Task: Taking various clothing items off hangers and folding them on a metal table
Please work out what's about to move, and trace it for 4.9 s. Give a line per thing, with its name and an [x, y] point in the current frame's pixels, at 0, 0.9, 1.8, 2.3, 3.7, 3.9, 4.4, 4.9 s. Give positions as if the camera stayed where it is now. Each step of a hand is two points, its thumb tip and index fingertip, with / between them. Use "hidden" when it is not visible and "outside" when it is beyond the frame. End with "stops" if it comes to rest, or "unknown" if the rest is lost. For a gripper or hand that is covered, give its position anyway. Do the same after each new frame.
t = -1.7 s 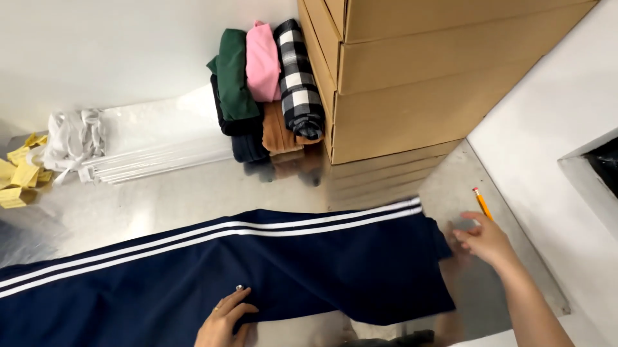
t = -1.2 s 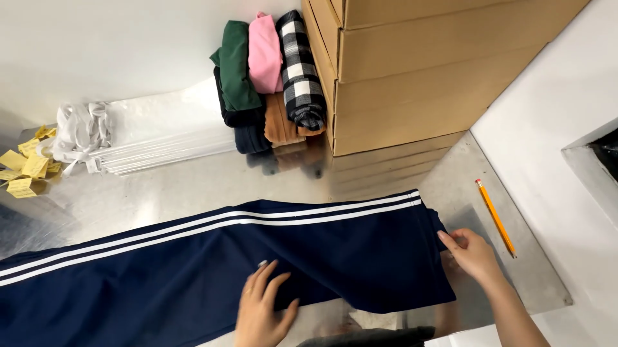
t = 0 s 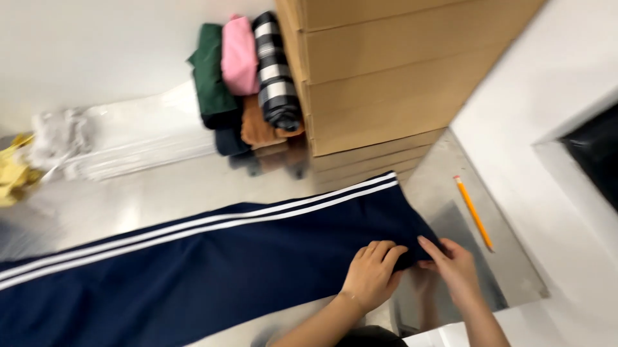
navy track pants with white stripes: [193, 275] [123, 298] [216, 312] [215, 310] [223, 286] [224, 285] [183, 293] [180, 298]
left hand: [398, 272]/[405, 249] outside [171, 315]/[175, 294] [237, 239]/[231, 238] outside outside outside outside
right hand: [422, 240]/[423, 245] [393, 97]/[411, 101] [417, 209]/[414, 191] [402, 203]/[408, 201] [259, 249]/[265, 226] [285, 241]/[294, 222] [286, 243]/[299, 226] [19, 332]/[16, 307]

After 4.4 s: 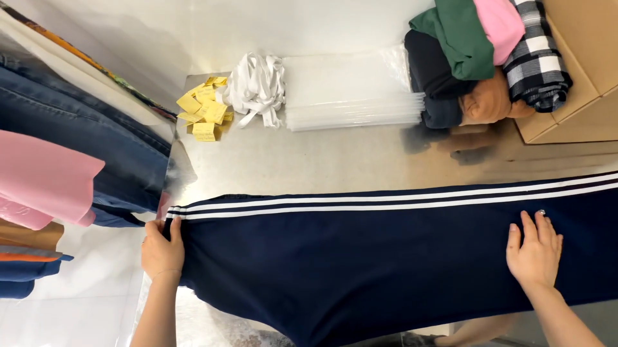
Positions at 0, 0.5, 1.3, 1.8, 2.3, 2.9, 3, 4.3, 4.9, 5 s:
navy track pants with white stripes: [425, 255] [406, 259] [341, 256] [347, 255] [357, 259] [370, 253] [374, 254] [425, 256] [434, 252] [415, 249]
left hand: [176, 218]/[166, 229] [176, 256]/[167, 276] [206, 282]/[211, 277] [238, 266]/[209, 259] [269, 275]/[268, 254] [275, 275]/[249, 263] [274, 273]/[256, 264] [314, 232]/[341, 225] [288, 227]/[331, 223] [275, 228]/[315, 229]
right hand: [513, 226]/[523, 212] [295, 259]/[288, 235] [200, 247]/[224, 223] [234, 239]/[255, 222] [228, 224]/[252, 248] [266, 205]/[284, 192] [267, 202]/[288, 188] [318, 254]/[344, 235] [303, 326]/[313, 289] [313, 335]/[312, 300]

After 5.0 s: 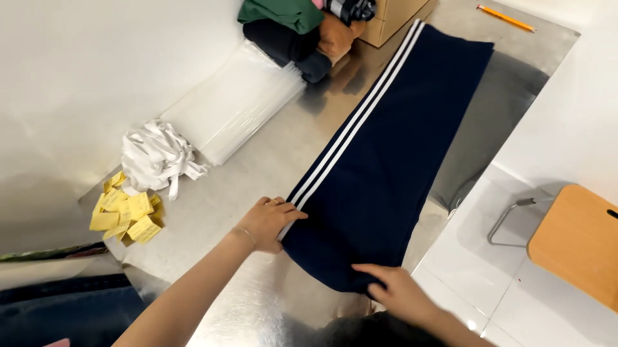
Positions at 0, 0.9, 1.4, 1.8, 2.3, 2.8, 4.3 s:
navy track pants with white stripes: [381, 164] [350, 198] [350, 200] [344, 199] [345, 219] [321, 226] [331, 224]
left hand: [279, 245]/[307, 217] [287, 251]/[269, 262] [289, 251]/[285, 233] [284, 248]/[278, 266] [310, 291]/[303, 247] [296, 261]/[294, 259] [307, 253]/[304, 226]
right hand: [375, 287]/[352, 267] [356, 330]/[333, 284] [366, 256]/[366, 268] [356, 304]/[343, 254] [366, 285]/[362, 249] [371, 288]/[336, 254] [350, 286]/[324, 238]

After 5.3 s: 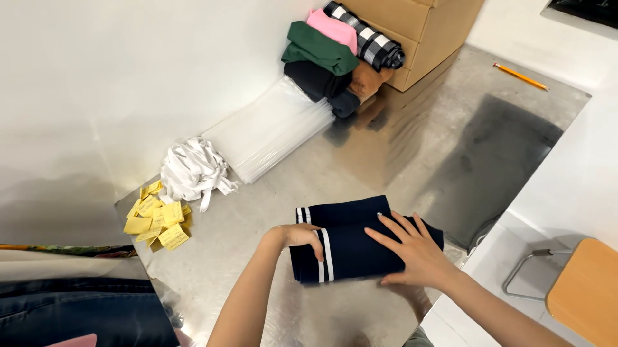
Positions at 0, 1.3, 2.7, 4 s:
navy track pants with white stripes: [359, 246] [365, 207] [366, 9] hidden
left hand: [323, 262]/[321, 230] [359, 198]/[349, 202] [381, 21]/[343, 25] outside
right hand: [383, 284]/[365, 232] [381, 197]/[370, 192] [435, 17]/[412, 25] outside

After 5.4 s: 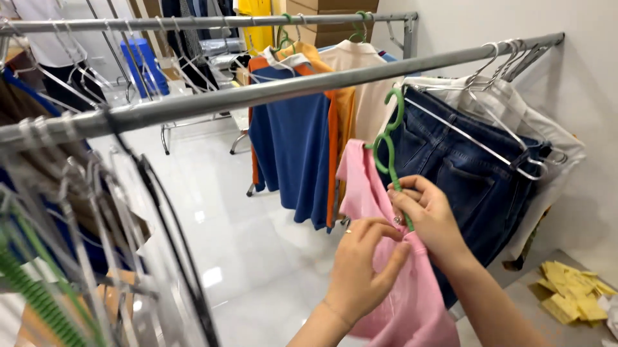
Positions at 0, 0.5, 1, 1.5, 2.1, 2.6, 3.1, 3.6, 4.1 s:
pink Kenzo tiger T-shirt: [396, 270] [281, 333] outside outside outside outside outside outside outside
green plastic hanger: [391, 173] [319, 278] [239, 215] [166, 220] [192, 236] [192, 236] hidden hidden hidden
left hand: [404, 243]/[400, 239] outside unknown
right hand: [391, 192]/[395, 192] [313, 267]/[318, 268] [265, 222]/[269, 221] [196, 222]/[203, 205] outside outside unknown

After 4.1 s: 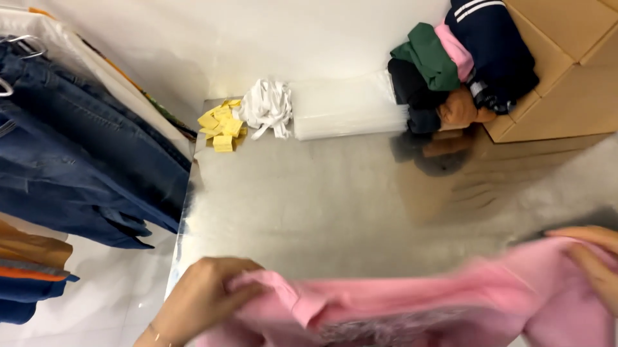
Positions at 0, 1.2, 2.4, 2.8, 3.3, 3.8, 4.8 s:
pink Kenzo tiger T-shirt: [406, 308] [366, 236] [371, 253] [373, 253] [373, 258] [376, 262] [365, 241]
left hand: [249, 285]/[256, 280] [311, 327]/[298, 306] outside outside/[327, 324] [329, 338]/[335, 337] [339, 239]/[327, 222] [331, 299]/[307, 260]
right hand: [552, 230]/[543, 226] [463, 308]/[462, 264] [446, 292]/[447, 270] [432, 331]/[431, 313] [434, 330]/[433, 331] [401, 222]/[405, 205] [452, 274]/[455, 246]

